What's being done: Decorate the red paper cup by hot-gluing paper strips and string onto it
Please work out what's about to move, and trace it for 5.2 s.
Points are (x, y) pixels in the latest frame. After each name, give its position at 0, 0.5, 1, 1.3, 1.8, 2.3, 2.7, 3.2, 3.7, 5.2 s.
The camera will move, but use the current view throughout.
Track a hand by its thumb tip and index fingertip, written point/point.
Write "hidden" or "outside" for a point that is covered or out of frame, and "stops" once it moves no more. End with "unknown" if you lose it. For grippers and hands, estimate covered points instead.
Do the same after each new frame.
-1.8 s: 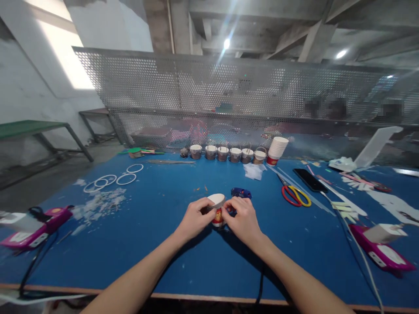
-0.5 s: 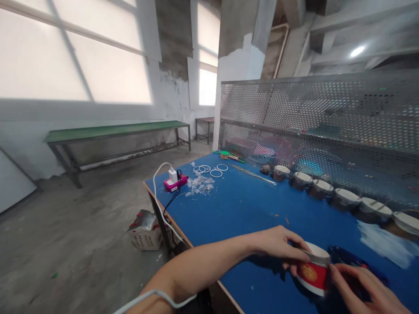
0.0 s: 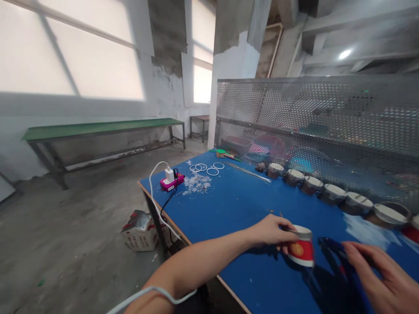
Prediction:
red paper cup: (301, 246) (291, 221) (293, 219) (296, 222) (298, 231) (297, 238) (298, 238) (300, 232) (302, 229) (300, 232)
left hand: (301, 240)/(298, 240) (291, 220)/(291, 222) (293, 221)/(292, 223) (298, 222)/(293, 224) (299, 229)/(298, 231) (295, 234)/(297, 235) (296, 234)/(296, 235) (290, 229)/(296, 231) (299, 230)/(299, 232) (297, 234)/(297, 237)
right hand: (347, 248)/(342, 249) (302, 226)/(308, 223) (292, 231)/(302, 223) (297, 232)/(300, 224) (309, 233)/(303, 232) (308, 236)/(304, 240) (310, 235)/(305, 239) (315, 232)/(307, 237) (312, 231)/(306, 238) (313, 235)/(310, 242)

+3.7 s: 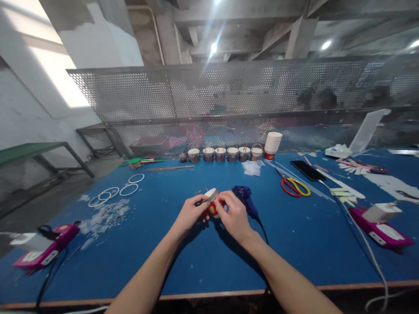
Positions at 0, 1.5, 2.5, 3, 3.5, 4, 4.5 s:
red paper cup: (213, 201) (212, 205) (217, 213) (211, 202) (211, 197) (210, 196) (213, 200)
left hand: (211, 204)/(213, 205) (211, 209)/(212, 211) (215, 212)/(217, 212) (207, 206)/(209, 206) (211, 204)/(210, 203) (207, 201)/(207, 200) (211, 203)/(211, 203)
right hand: (217, 200)/(216, 208) (220, 201)/(220, 207) (217, 208)/(214, 202) (219, 202)/(215, 201) (215, 203)/(213, 208) (252, 195)/(250, 187) (240, 200)/(237, 201)

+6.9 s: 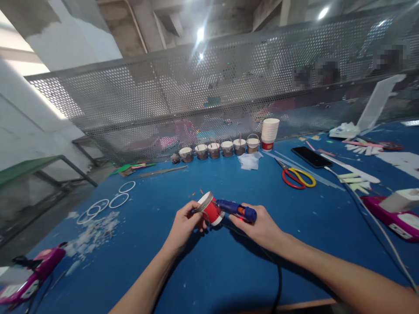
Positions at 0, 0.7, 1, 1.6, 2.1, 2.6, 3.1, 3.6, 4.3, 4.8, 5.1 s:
blue hot glue gun: (238, 210) (241, 205) (239, 208) (233, 223) (232, 226) (231, 229) (238, 215) (240, 207) (238, 211) (241, 203) (245, 192)
length of twine string: hidden (253, 243) (253, 243) hidden hidden hidden hidden (255, 244) (251, 242) (249, 240) (245, 238)
right hand: (232, 215)/(242, 225) (233, 210)/(232, 218) (231, 215)/(230, 223) (227, 226)/(237, 235) (228, 229)/(236, 235) (232, 231)/(237, 235) (231, 219)/(243, 227) (234, 214)/(241, 224) (231, 219)/(237, 228) (235, 210)/(240, 219) (238, 196)/(242, 205)

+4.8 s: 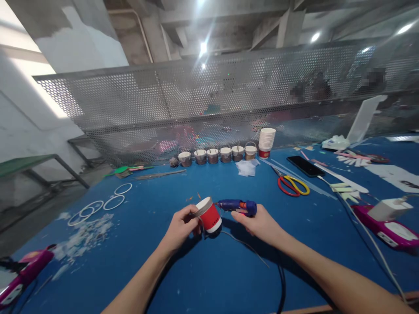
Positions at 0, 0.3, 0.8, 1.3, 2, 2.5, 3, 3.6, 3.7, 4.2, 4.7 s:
red paper cup: (209, 215) (206, 209) (206, 209) (211, 215) (214, 218) (213, 223) (213, 224) (209, 216) (206, 212) (198, 209) (200, 210)
blue hot glue gun: (239, 208) (243, 197) (239, 201) stops
length of twine string: (245, 245) (241, 243) (227, 236) hidden hidden hidden hidden (213, 241) (212, 239) (212, 242) (208, 215)
left hand: (198, 221)/(199, 222) (198, 215)/(197, 217) (203, 214)/(202, 218) (212, 222)/(211, 233) (213, 225)/(212, 235) (210, 227)/(214, 232) (210, 231)/(213, 240) (205, 221)/(207, 228) (203, 219)/(206, 225) (196, 223)/(202, 223) (198, 217)/(202, 222)
right hand: (232, 214)/(237, 223) (235, 201)/(239, 210) (233, 210)/(230, 209) (219, 218)/(221, 226) (224, 219)/(225, 227) (220, 223)/(225, 227) (218, 230)/(216, 229) (220, 226)/(218, 218) (218, 227)/(219, 217) (208, 238)/(207, 223) (207, 219)/(209, 227)

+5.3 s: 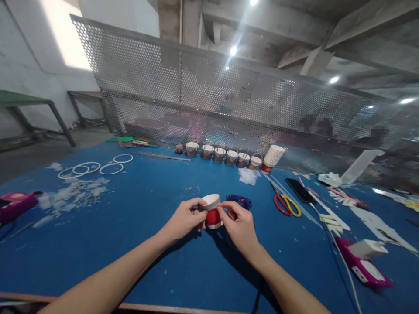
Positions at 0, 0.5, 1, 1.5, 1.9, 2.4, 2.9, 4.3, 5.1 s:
red paper cup: (212, 211) (212, 212) (213, 213) (209, 206) (209, 207) (207, 202) (203, 195) (209, 201) (211, 205)
blue hot glue gun: (240, 202) (240, 202) (240, 202) (240, 202) (240, 202) (240, 202) (240, 202) (237, 222) (235, 226)
length of twine string: (219, 207) (218, 208) (218, 210) (217, 211) (214, 214) (216, 213) (190, 249) stops
left hand: (209, 215)/(210, 213) (211, 214)/(208, 217) (210, 215)/(211, 219) (210, 215)/(212, 221) (208, 220)/(207, 224) (205, 206)/(206, 211) (200, 200)/(199, 201) (209, 208)/(207, 212) (209, 209)/(207, 213)
right hand: (220, 208)/(217, 209) (219, 210)/(217, 214) (218, 211)/(219, 216) (216, 211)/(219, 218) (214, 214)/(217, 221) (217, 216)/(214, 217) (271, 219)/(259, 214) (230, 227)/(238, 239) (230, 229)/(235, 241)

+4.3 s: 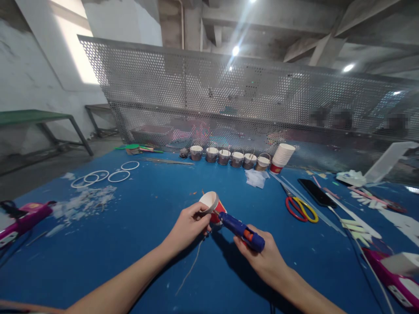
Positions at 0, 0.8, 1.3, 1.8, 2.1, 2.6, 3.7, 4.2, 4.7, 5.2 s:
red paper cup: (213, 208) (215, 213) (214, 213) (216, 216) (216, 218) (217, 219) (216, 218) (217, 219) (217, 218) (216, 214)
blue hot glue gun: (243, 232) (242, 237) (243, 236) (250, 230) (250, 230) (253, 221) (253, 222) (254, 222) (245, 234) (262, 210)
left hand: (212, 216)/(211, 220) (213, 217)/(211, 220) (211, 217)/(210, 221) (210, 218)/(209, 221) (209, 217)/(209, 221) (207, 218)/(208, 220) (208, 218)/(207, 221) (208, 219)/(208, 221) (212, 218)/(211, 222) (206, 212)/(204, 215)
right hand: (235, 237)/(245, 250) (236, 240)/(242, 253) (237, 240)/(246, 253) (241, 235)/(251, 248) (241, 233)/(252, 246) (243, 227)/(254, 247) (242, 227)/(252, 246) (241, 228)/(254, 247) (237, 239)/(246, 252) (253, 210)/(253, 233)

